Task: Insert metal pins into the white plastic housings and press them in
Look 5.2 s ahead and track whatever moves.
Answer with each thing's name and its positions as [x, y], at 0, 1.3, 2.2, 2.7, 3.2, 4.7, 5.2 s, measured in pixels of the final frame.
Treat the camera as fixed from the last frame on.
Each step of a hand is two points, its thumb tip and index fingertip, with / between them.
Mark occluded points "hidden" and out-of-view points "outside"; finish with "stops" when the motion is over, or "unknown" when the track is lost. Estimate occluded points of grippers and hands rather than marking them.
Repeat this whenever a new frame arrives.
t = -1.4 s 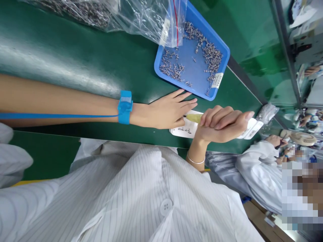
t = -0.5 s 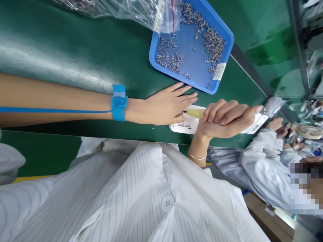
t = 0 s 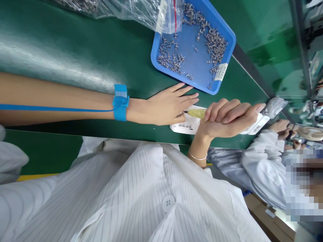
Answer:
yellow-handled pressing tool: [197, 114] [191, 123] [235, 107] [256, 99] stops
white plastic housing: [188, 121] [194, 119] [202, 127] hidden outside hidden hidden
left hand: [186, 117]/[197, 101] [187, 115]/[198, 99] [189, 138]/[215, 111] unknown
right hand: [273, 120]/[225, 123] [215, 158]/[195, 150] [215, 72]/[209, 68] [193, 53]/[189, 60] [183, 58]/[189, 49] [186, 44]/[184, 46] [173, 34]/[176, 49]

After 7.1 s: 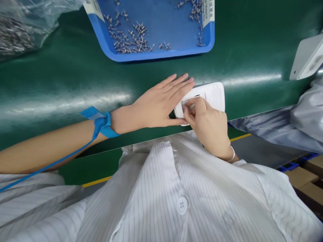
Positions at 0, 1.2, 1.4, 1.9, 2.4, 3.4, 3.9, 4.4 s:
yellow-handled pressing tool: hidden hidden hidden hidden [199, 95] [186, 93] [191, 112] [249, 79]
white plastic housing: [202, 101] [201, 101] [201, 101] [201, 101] [196, 106] [192, 107] [201, 107] [211, 109]
left hand: [191, 122]/[201, 84] [190, 125]/[199, 84] [190, 125]/[198, 84] [191, 119]/[200, 85] [189, 102]/[197, 86] [193, 102]/[195, 83] [189, 107]/[197, 84] [206, 122]/[218, 85]
right hand: [187, 107]/[191, 107] [184, 105]/[189, 104] [185, 105]/[189, 106] [190, 103]/[191, 102] [194, 66]/[193, 44] [252, 19]/[215, 85] [211, 163]/[200, 148] [267, 21]/[246, 64]

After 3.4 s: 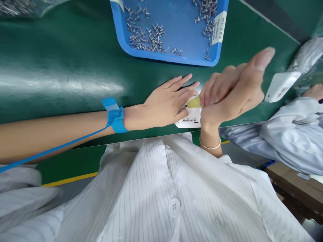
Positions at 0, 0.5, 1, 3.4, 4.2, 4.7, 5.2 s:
yellow-handled pressing tool: [195, 102] [191, 117] [236, 97] hidden [214, 82] hidden hidden
white plastic housing: [191, 113] [201, 116] [214, 120] hidden hidden hidden hidden
white plastic housing: [282, 86] [282, 86] [282, 86] [282, 86] [282, 86] [282, 86] [267, 94]
left hand: [192, 109]/[196, 91] [189, 113]/[197, 93] [202, 128]/[217, 98] [197, 76]/[173, 70] unknown
right hand: [263, 60]/[222, 100] [211, 168]/[196, 153] [264, 59]/[242, 86] [190, 80]/[183, 73] [176, 77]/[173, 68] [242, 90]/[242, 86] [253, 100]/[255, 99]

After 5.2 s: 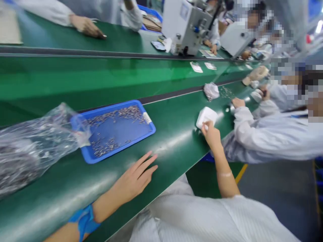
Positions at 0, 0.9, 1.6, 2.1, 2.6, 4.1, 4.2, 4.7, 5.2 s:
yellow-handled pressing tool: hidden hidden hidden hidden [153, 158] hidden hidden [177, 132] [177, 132]
white plastic housing: [206, 118] [149, 159] [146, 159] [146, 162] [143, 168] [150, 167] [157, 163] [87, 94] [3, 64]
left hand: [151, 172]/[157, 166] [150, 171]/[149, 147] [150, 173]/[149, 149] [149, 170]/[149, 150] [146, 164]/[149, 150] [152, 166]/[152, 148] [165, 170]/[160, 147] [110, 106]/[56, 72] [91, 87]/[67, 60]
right hand: [202, 127]/[205, 124] [148, 165]/[151, 163] [145, 165]/[148, 164] [145, 165]/[149, 164] [157, 140]/[162, 158] [158, 151]/[165, 153] [156, 135]/[158, 133] [148, 130]/[148, 132] [149, 129]/[146, 129]

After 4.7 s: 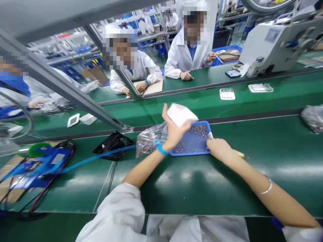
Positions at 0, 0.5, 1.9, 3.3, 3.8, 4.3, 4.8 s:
white plastic housing: [182, 115] [160, 103] [150, 112] hidden hidden hidden hidden
white plastic housing: hidden hidden [312, 155] [292, 170] [202, 171] [197, 173] [197, 172]
left hand: [189, 123]/[175, 105] [182, 111]/[177, 98] [208, 165]/[207, 147] [205, 175]/[209, 157] [207, 184]/[210, 164] stops
right hand: [208, 146]/[208, 148] [209, 145]/[206, 144] [211, 151]/[212, 150] [296, 176]/[290, 170] [209, 185]/[208, 180] [206, 178]/[207, 178] [208, 179]/[209, 179]

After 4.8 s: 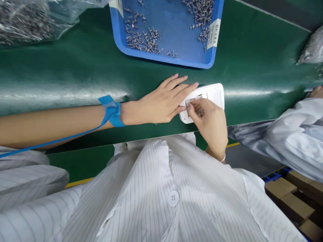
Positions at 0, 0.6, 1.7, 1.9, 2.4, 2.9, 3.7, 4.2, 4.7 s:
yellow-handled pressing tool: hidden hidden [217, 103] [202, 101] [193, 101] [195, 101] [193, 116] hidden hidden
white plastic housing: [202, 102] [200, 102] [197, 106] [192, 107] [188, 110] [187, 109] [201, 104] [243, 119] hidden
left hand: [187, 109]/[200, 87] [189, 110]/[200, 87] [192, 106]/[199, 90] [192, 108]/[197, 92] [191, 110]/[198, 94] [189, 110]/[198, 94] [191, 112]/[201, 92] [201, 126]/[215, 99] [186, 137]/[224, 119]
right hand: [190, 105]/[189, 105] [190, 104]/[189, 103] [212, 88]/[199, 99] [271, 73]/[209, 96] [288, 39]/[231, 101] [261, 66]/[199, 92] [178, 140]/[195, 143] [224, 81]/[214, 99] [196, 27]/[190, 35]

